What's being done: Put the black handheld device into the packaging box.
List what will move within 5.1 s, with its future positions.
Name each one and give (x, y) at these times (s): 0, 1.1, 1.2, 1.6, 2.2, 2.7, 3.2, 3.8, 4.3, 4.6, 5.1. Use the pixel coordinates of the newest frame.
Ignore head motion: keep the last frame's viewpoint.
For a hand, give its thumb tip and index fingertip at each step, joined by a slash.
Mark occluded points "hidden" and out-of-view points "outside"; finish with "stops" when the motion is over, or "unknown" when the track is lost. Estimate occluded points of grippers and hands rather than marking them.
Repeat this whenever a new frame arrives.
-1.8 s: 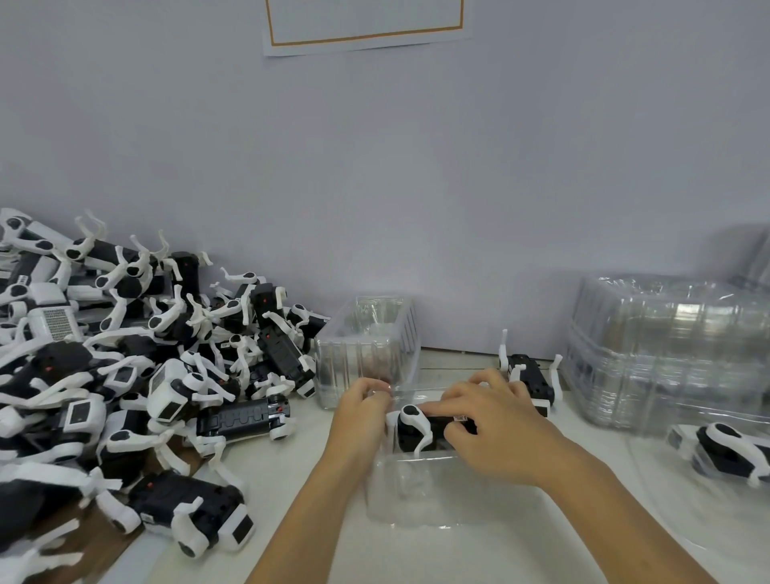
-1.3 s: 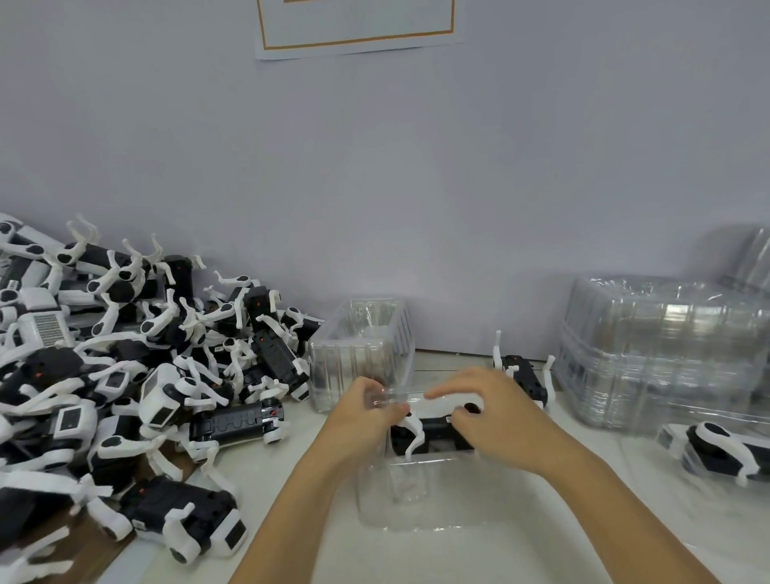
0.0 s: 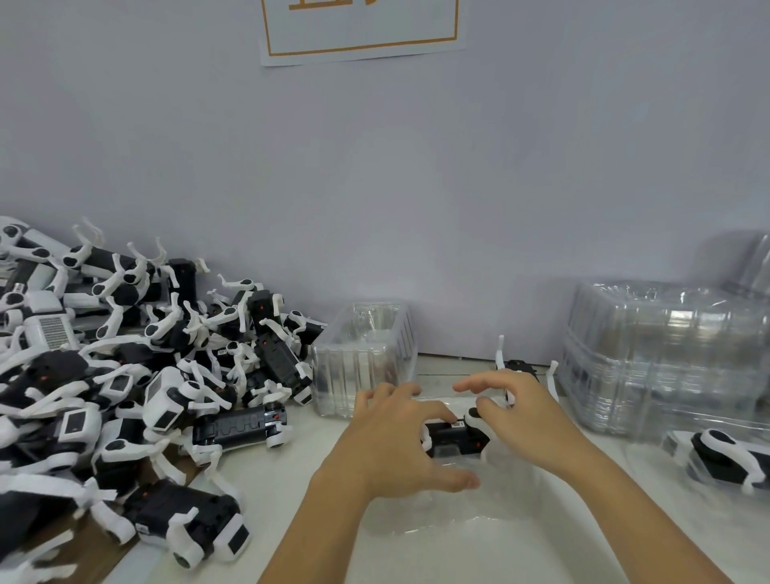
black and white robot dog toy: (452, 437) (416, 313) (399, 297) (383, 303) (382, 311) (395, 318) (435, 334) (443, 333) (446, 340) (442, 344) (468, 391)
clear plastic packaging tray: (448, 467) (440, 304) (438, 286) (370, 308) (371, 318) (386, 321) (422, 338) (431, 336) (436, 342) (436, 343) (483, 410)
left hand: (480, 481)/(460, 407) (457, 359)/(423, 298) (430, 328)/(397, 279) (323, 305)/(381, 314) (326, 317)/(389, 324) (341, 319)/(393, 327) (373, 323)/(422, 333) (389, 324)/(437, 340) (395, 328)/(441, 340) (402, 322)/(432, 331) (495, 421)/(474, 374)
right hand: (477, 398)/(451, 387) (549, 305)/(522, 294) (529, 311)/(504, 298) (422, 344)/(412, 322) (410, 360)/(401, 337) (428, 347)/(419, 341) (455, 303)/(456, 276) (460, 300)/(457, 278) (462, 312)/(468, 296) (465, 315)/(470, 299) (534, 317)/(523, 327)

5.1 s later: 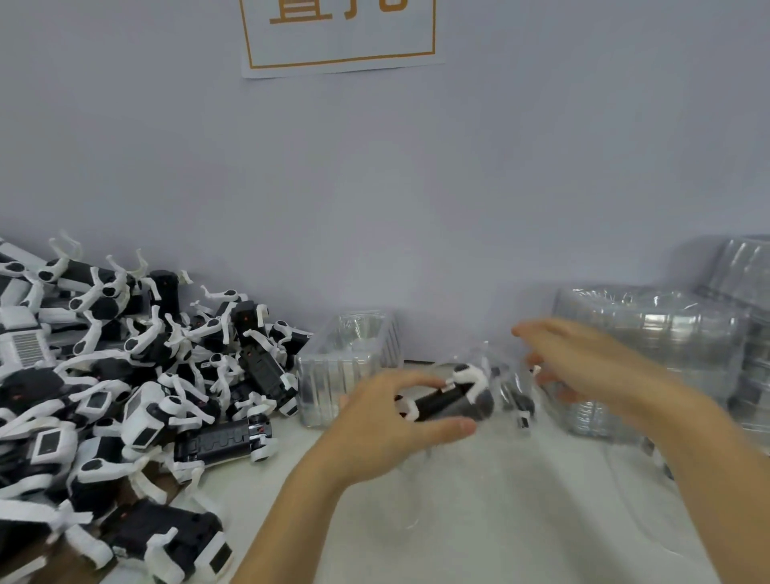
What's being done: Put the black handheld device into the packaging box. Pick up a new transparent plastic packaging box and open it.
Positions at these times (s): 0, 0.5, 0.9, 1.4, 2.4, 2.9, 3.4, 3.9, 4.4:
black and white robot dog toy: (446, 400) (481, 458) (516, 458) (563, 457) (666, 465) (716, 468) stops
clear plastic packaging tray: (455, 421) (484, 487) (511, 481) (551, 482) (695, 494) stops
small stack of clear plastic trays: (350, 365) (350, 365) (350, 365) (350, 365) (355, 370) (363, 390) (382, 379) (382, 368) (383, 374)
left hand: (476, 428)/(457, 382) (510, 465)/(478, 390) (423, 405)/(418, 417) (366, 387)/(379, 376) (353, 391)/(350, 340) (390, 389)/(379, 364) (378, 354)/(364, 323) (358, 332)/(348, 335) (408, 348)/(361, 351)
right hand: (514, 324)/(504, 334) (490, 432)/(482, 395) (558, 432)/(553, 415) (445, 465)/(421, 417) (589, 402)/(564, 394) (460, 413)/(444, 400) (440, 410)/(446, 396) (437, 367)/(426, 356) (436, 373)/(422, 366)

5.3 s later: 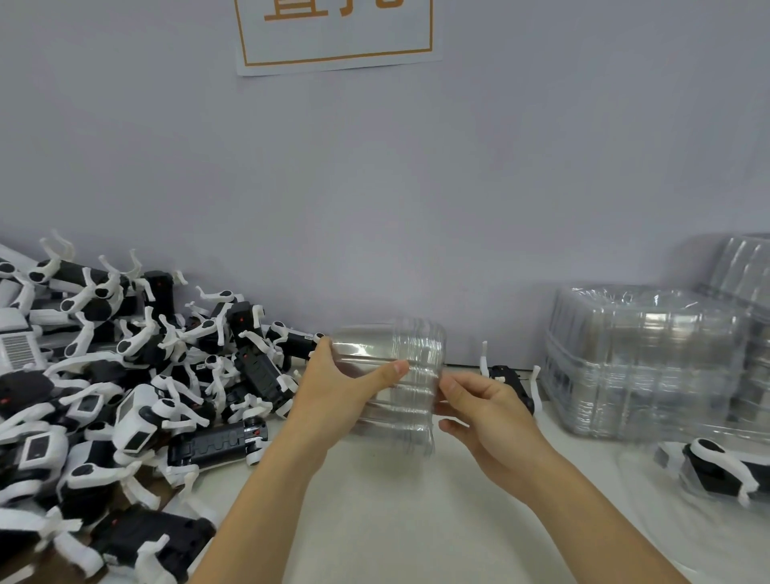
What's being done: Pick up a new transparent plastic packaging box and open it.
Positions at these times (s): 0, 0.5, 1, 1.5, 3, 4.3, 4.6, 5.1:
small stack of clear plastic trays: (385, 382) (389, 382) (385, 380) (387, 379) (381, 387) (363, 378) (398, 394) (410, 403)
clear plastic packaging tray: hidden hidden hidden hidden hidden (562, 279) (534, 283) (503, 298)
left hand: (411, 365)/(363, 358) (413, 369)/(370, 353) (407, 366)/(370, 350) (401, 355)/(342, 337) (411, 370)/(372, 324) (415, 433)/(401, 371) (444, 430)/(473, 385) (416, 400)/(385, 363)
right hand: (438, 381)/(420, 381) (445, 384)/(424, 385) (437, 379)/(417, 373) (444, 373)/(428, 373) (410, 383)/(396, 387) (657, 284)/(647, 276) (624, 288)/(616, 280) (592, 297)/(588, 288)

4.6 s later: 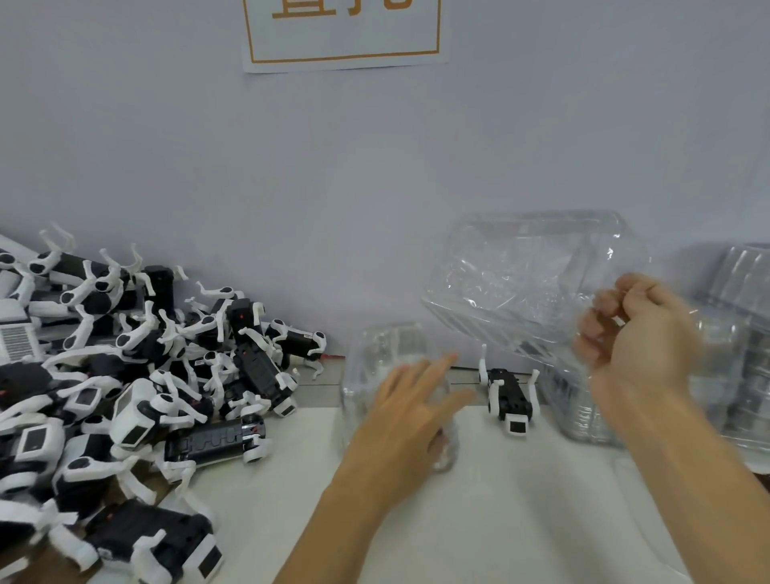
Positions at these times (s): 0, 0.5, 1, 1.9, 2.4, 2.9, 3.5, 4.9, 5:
small stack of clear plastic trays: (397, 395) (409, 404) (427, 405) (427, 405) (427, 405) (427, 405) (427, 405) (396, 386) (394, 386)
clear plastic packaging tray: (535, 287) (505, 300) (494, 303) (389, 310) (435, 327) (427, 357) (446, 306) (537, 347) (542, 351)
left hand: (442, 432)/(473, 388) (415, 401)/(384, 363) (370, 358)/(376, 354) (355, 311)/(336, 260) (380, 319)/(374, 259) (381, 327)/(352, 287) (372, 321)/(380, 292) (425, 386)/(385, 377) (385, 379)/(370, 412)
right hand: (625, 294)/(618, 286) (593, 302)/(589, 293) (563, 329)/(564, 309) (509, 302)/(497, 283) (483, 329)/(483, 275) (458, 320)/(470, 279) (508, 300)/(516, 263) (576, 296)/(554, 313) (578, 301)/(555, 315)

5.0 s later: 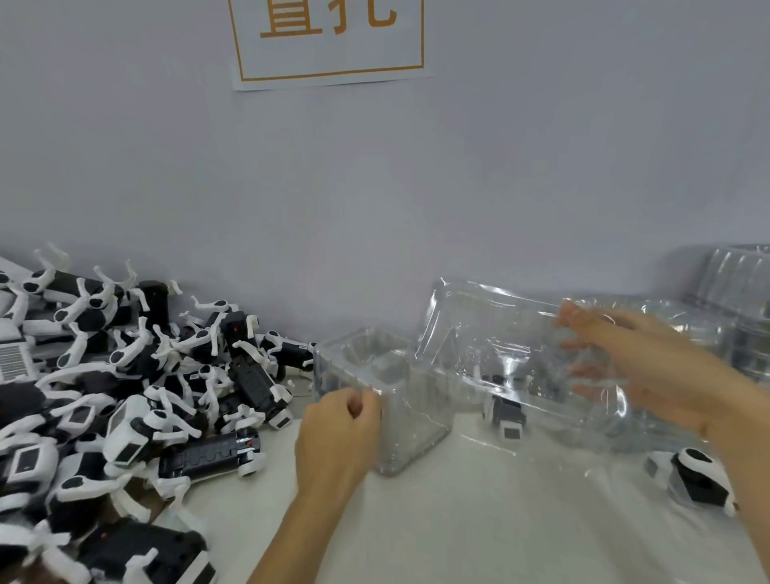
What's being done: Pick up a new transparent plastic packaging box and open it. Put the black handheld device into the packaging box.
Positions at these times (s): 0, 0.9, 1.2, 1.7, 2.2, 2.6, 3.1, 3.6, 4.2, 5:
small stack of clear plastic trays: (384, 397) (404, 373) stops
clear plastic packaging tray: (522, 361) (443, 506) stops
black and white robot dog toy: (208, 456) (208, 456) (188, 459) (296, 413) (375, 384) (441, 346) (425, 339) (401, 338) (425, 385) (417, 431)
left hand: (377, 390)/(364, 423) (276, 433)/(262, 429) (253, 433)/(255, 429) (240, 369)/(265, 351) (319, 317)/(335, 311) (418, 348)/(415, 305) (424, 374)/(419, 327) (348, 328)/(374, 349) (386, 345)/(410, 381) (387, 438)/(410, 430)
right hand: (561, 309)/(542, 322) (465, 425)/(473, 438) (466, 412)/(477, 428) (466, 385)/(472, 377) (361, 398)/(382, 334) (427, 337)/(451, 325) (459, 317)/(439, 326) (429, 359)/(432, 306) (418, 400)/(418, 382) (420, 446)/(420, 424)

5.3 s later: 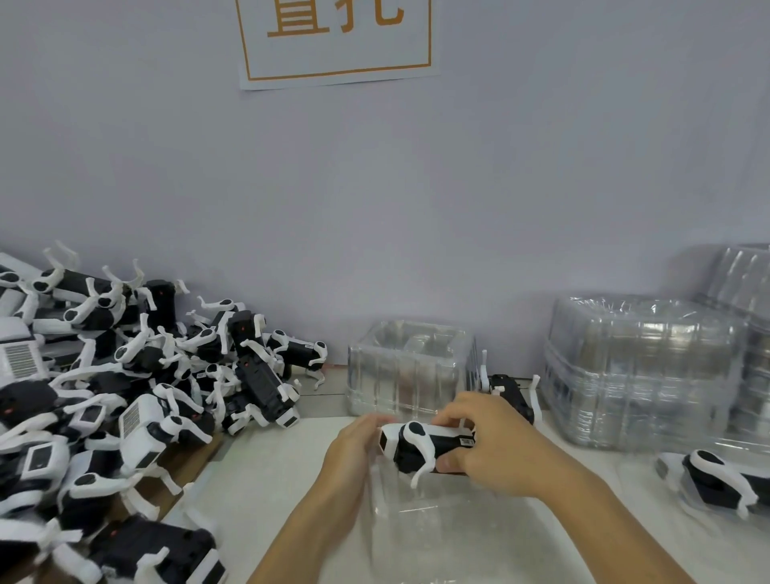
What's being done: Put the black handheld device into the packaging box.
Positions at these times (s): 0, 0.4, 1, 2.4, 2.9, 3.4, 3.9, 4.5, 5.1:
black and white robot dog toy: (427, 446) (426, 447) (426, 450) (432, 465) (436, 465) (442, 460) (443, 459) (434, 463) (432, 467)
left hand: (383, 427)/(405, 434) (392, 423)/(401, 432) (389, 433)/(400, 430) (383, 460)/(399, 428) (410, 446)/(401, 424) (408, 444)/(404, 424) (410, 441)/(402, 422) (404, 436)/(404, 423) (387, 430)/(401, 426)
right hand: (432, 463)/(427, 437) (423, 466)/(410, 437) (423, 466)/(412, 442) (402, 466)/(399, 448) (417, 444)/(407, 426) (471, 449)/(479, 446) (479, 445)/(504, 461) (407, 443)/(404, 418) (402, 458)/(388, 435)

